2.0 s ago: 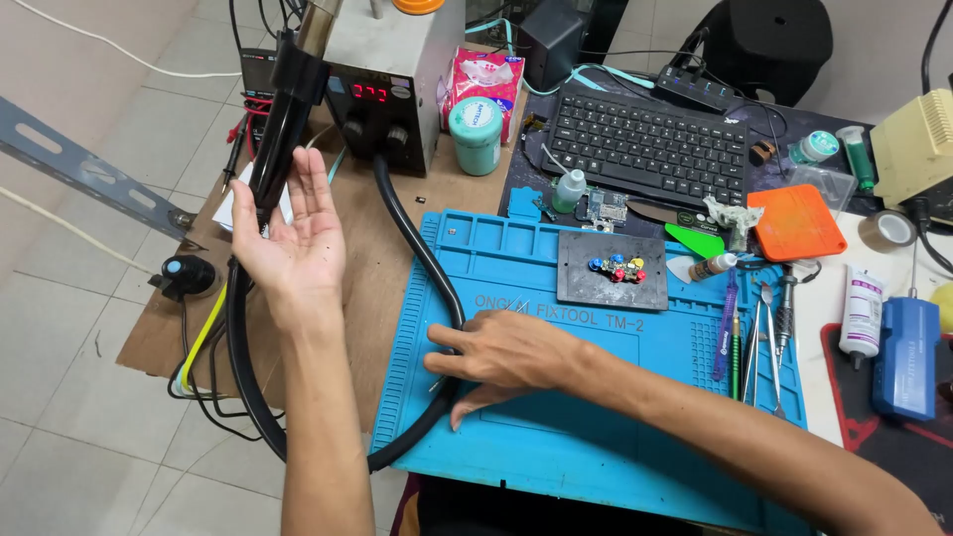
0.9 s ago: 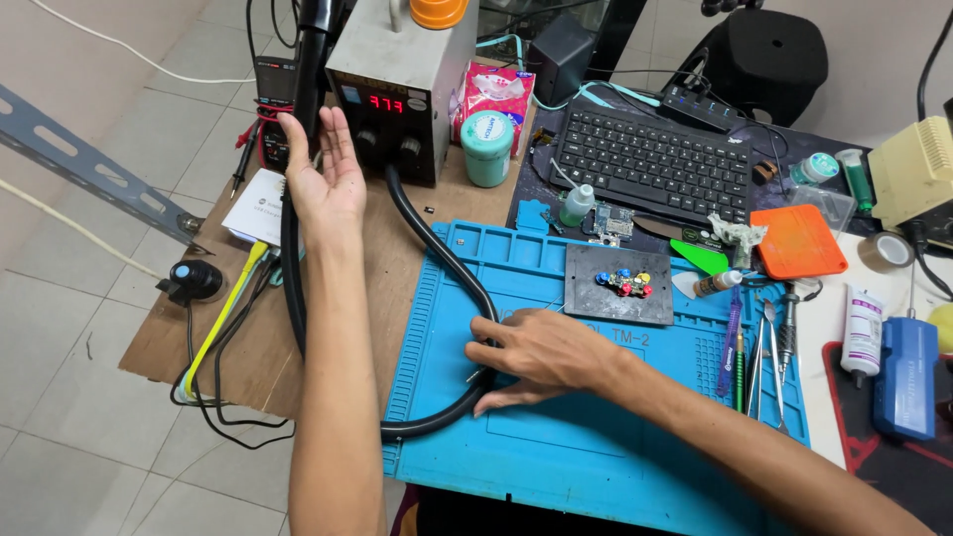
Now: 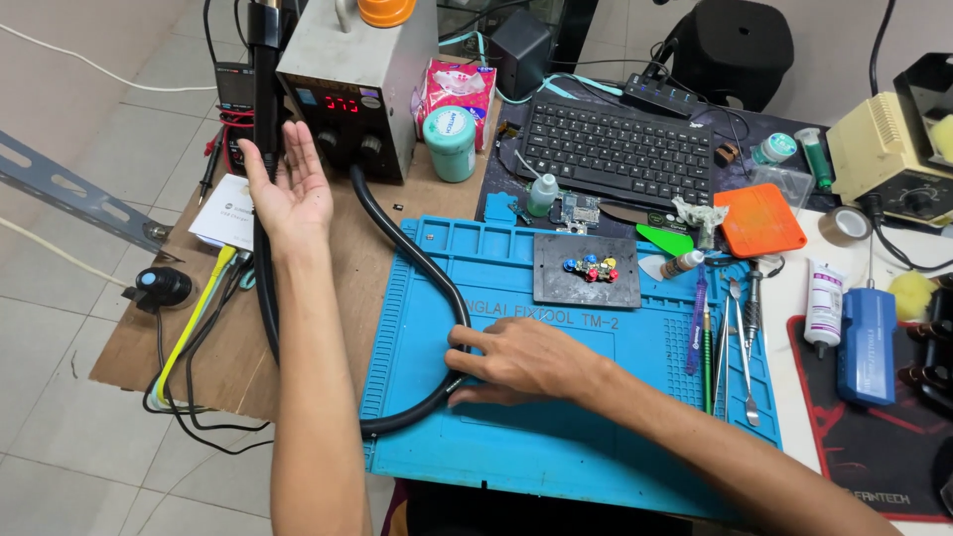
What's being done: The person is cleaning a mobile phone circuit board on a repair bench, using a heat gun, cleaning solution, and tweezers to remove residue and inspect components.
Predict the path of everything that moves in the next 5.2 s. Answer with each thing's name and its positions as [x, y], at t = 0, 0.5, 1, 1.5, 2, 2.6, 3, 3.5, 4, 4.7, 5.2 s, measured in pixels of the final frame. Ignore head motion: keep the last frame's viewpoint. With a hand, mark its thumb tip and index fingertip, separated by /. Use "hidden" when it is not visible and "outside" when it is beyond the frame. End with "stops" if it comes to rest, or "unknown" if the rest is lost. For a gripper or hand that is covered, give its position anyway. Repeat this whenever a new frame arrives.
metal tweezers: [459, 384] [454, 384] [467, 385] [577, 331] [676, 275] [708, 292] [714, 272] [707, 270] [674, 296] [646, 323] [645, 313]
left hand: [239, 139]/[276, 144] [232, 146]/[283, 151] [295, 166]/[322, 159] [381, 176]/[397, 168] [514, 182]/[539, 193] [556, 204]/[575, 225] [572, 218]/[590, 240] [575, 219]/[591, 243] [601, 230]/[613, 255] [646, 258]/[641, 274] [666, 255]/[670, 263]
right hand: [457, 398]/[446, 361] [448, 397]/[432, 360] [464, 388]/[462, 368] [574, 334]/[557, 329] [682, 275]/[661, 260] [719, 287]/[703, 274] [732, 268]/[718, 259] [728, 266]/[713, 255] [684, 282]/[676, 259] [666, 296]/[670, 290] [760, 235]/[752, 215]

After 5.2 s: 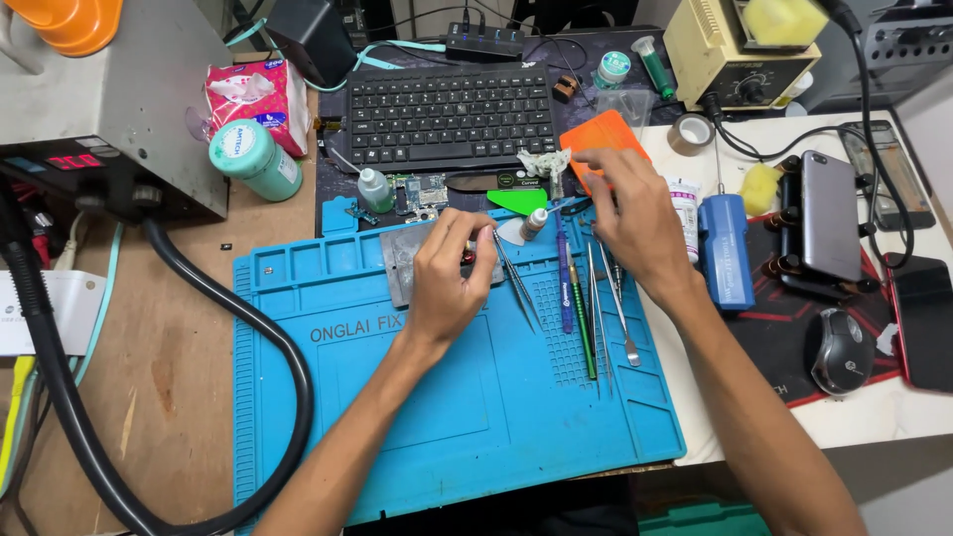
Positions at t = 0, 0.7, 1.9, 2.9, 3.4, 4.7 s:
crumpled white tissue: [545, 164] [533, 158] [475, 184] [405, 199] [435, 212] [446, 219]
small brown bottle with white cap: [533, 225] [533, 225] [531, 210] [453, 192] [480, 213] [483, 222]
left hand: [486, 227]/[498, 231] [491, 197]/[497, 180] [468, 195]/[471, 164] [451, 184]/[419, 211] [484, 204]/[450, 227] [491, 212]/[457, 235]
right hand: [586, 174]/[574, 154] [558, 162]/[552, 142] [523, 221]/[522, 197] [517, 212]/[509, 198] [527, 188]/[522, 174] [521, 202]/[509, 195]

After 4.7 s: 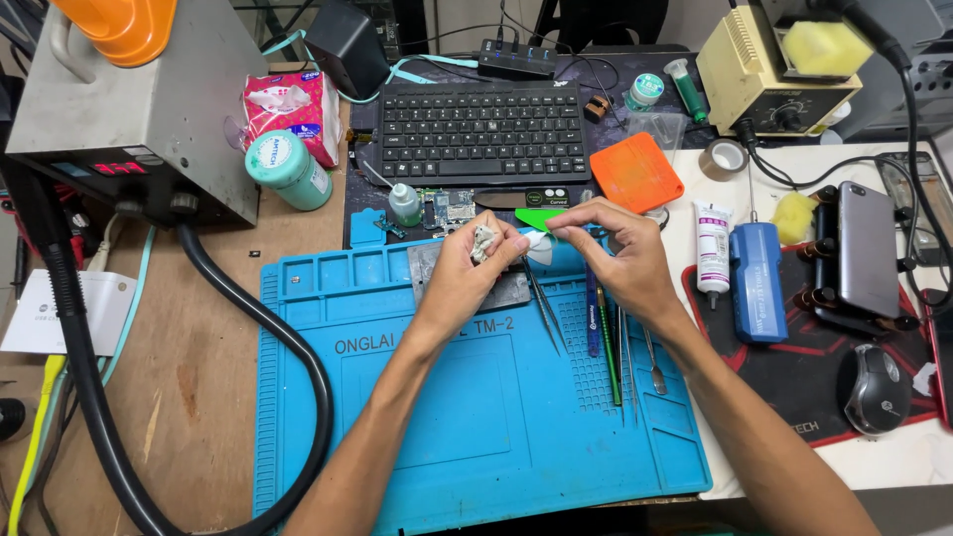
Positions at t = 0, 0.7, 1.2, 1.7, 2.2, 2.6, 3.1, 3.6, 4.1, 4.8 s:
crumpled white tissue: [482, 243] [446, 228] [291, 219] [242, 232] [230, 234] [302, 206] [424, 224] [499, 231] [543, 232] [532, 230]
small brown bottle with white cap: [520, 247] [503, 241] [391, 231] [328, 229] [320, 228] stops
left hand: [528, 237]/[492, 259] [485, 206]/[464, 243] [259, 175]/[289, 221] [199, 205]/[235, 226] [201, 204]/[231, 225] [263, 178]/[307, 183] [372, 180]/[442, 160] [499, 232]/[491, 222] [401, 183]/[410, 192] [420, 216]/[392, 194]
right hand: [559, 229]/[547, 221] [507, 254]/[505, 227] [400, 237]/[393, 213] [333, 236]/[330, 220] [324, 238]/[314, 209] [308, 221]/[282, 184] [427, 220]/[419, 208] [499, 241]/[495, 206] [536, 230]/[528, 216] [535, 231]/[524, 217]

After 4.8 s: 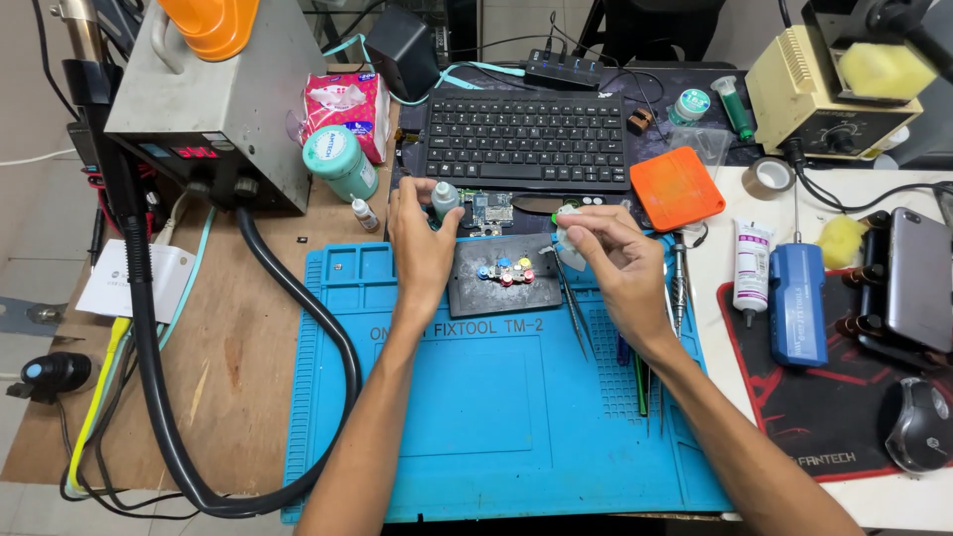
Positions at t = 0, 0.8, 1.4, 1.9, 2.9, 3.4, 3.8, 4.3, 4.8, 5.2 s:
crumpled white tissue: [567, 226] [567, 221] [559, 226] [557, 228] [558, 229] [567, 220] [531, 246] [536, 255] [523, 284] [522, 282]
translucent green squeeze bottle: [444, 203] [504, 205] [504, 214] [501, 215] [501, 219] [488, 207] [443, 193] [441, 203] [439, 198] [438, 194]
left hand: [458, 209]/[433, 186] [521, 214]/[519, 175] [517, 217]/[522, 192] [513, 216]/[519, 194] [514, 221]/[520, 199] [507, 217]/[503, 176] [454, 193]/[444, 168] [446, 212]/[432, 183] [483, 231]/[489, 213] [445, 209]/[462, 187]
right hand: [570, 228]/[560, 214] [564, 235]/[566, 202] [556, 235]/[558, 208] [556, 235]/[554, 211] [559, 235]/[556, 212] [572, 227]/[568, 200] [538, 249]/[525, 227] [540, 260]/[529, 240] [540, 291]/[523, 283] [538, 285]/[518, 273]

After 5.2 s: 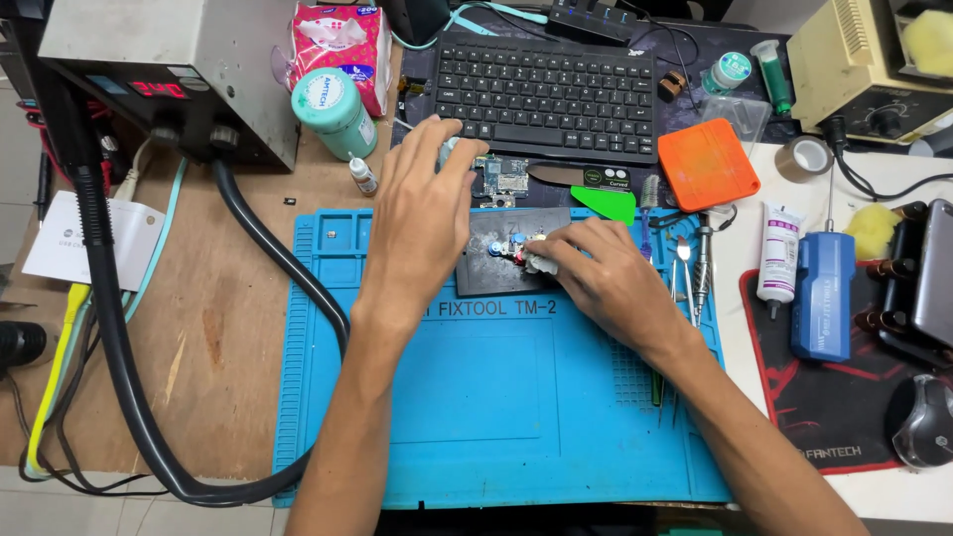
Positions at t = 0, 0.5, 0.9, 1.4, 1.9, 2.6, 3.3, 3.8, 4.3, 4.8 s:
crumpled white tissue: [539, 259] [536, 259] [543, 260] [566, 250] [535, 257] [534, 270] [589, 225] [609, 195] [542, 257] [530, 253]
left hand: [462, 175]/[484, 150] [485, 293]/[486, 214] [485, 298]/[489, 216] [486, 296]/[488, 219] [490, 298]/[490, 220] [488, 295]/[491, 220] [489, 300]/[489, 216] [493, 299]/[493, 207] [490, 306]/[489, 212] [491, 304]/[490, 214]
right hand: [556, 263]/[536, 249] [552, 262]/[539, 260] [557, 262]/[546, 261] [581, 251]/[564, 244] [550, 258]/[533, 254] [543, 261]/[536, 267] [595, 227]/[583, 220] [601, 216]/[597, 195] [552, 266]/[545, 252] [537, 256]/[534, 258]

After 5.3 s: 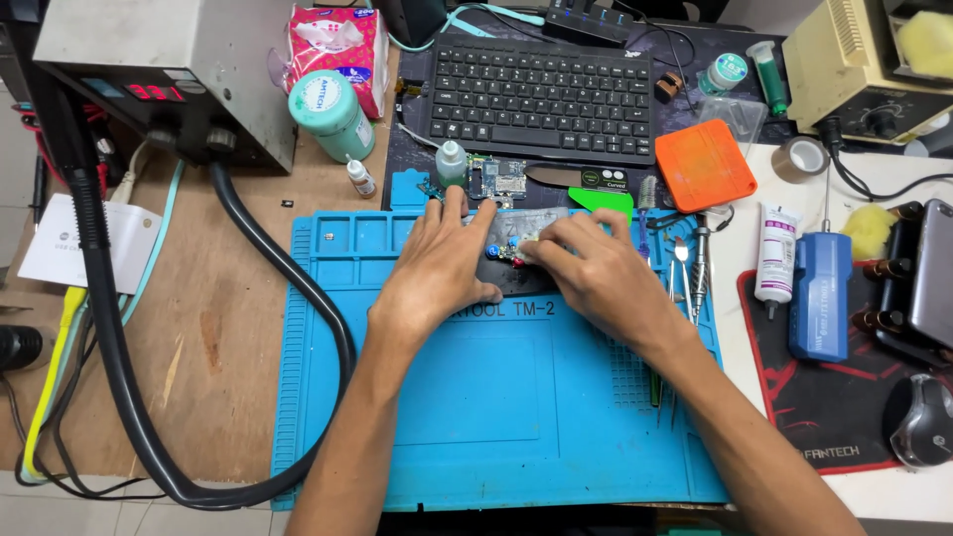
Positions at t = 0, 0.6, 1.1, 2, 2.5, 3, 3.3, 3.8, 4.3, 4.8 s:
metal tweezers: [597, 296] [597, 296] [597, 296] [597, 296] [597, 296] [617, 284] [658, 234] [598, 229] [609, 269] [598, 272]
crumpled white tissue: [527, 250] [505, 246] [518, 245] [608, 194] [610, 204] stops
left hand: [491, 302]/[487, 210] [494, 299]/[490, 213] [492, 303]/[490, 217] [490, 301]/[491, 216] [490, 311]/[492, 215] [494, 313]/[498, 208] [496, 315]/[494, 207] [513, 307]/[488, 207] [505, 296]/[490, 207] [506, 298]/[492, 208]
right hand: [536, 254]/[535, 259] [510, 250]/[514, 261] [526, 257]/[529, 265] [605, 217]/[604, 205] [581, 277]/[576, 251] [603, 256]/[596, 211] [644, 217]/[639, 192] [611, 249]/[586, 208] [600, 274]/[592, 251] [589, 271]/[586, 265]

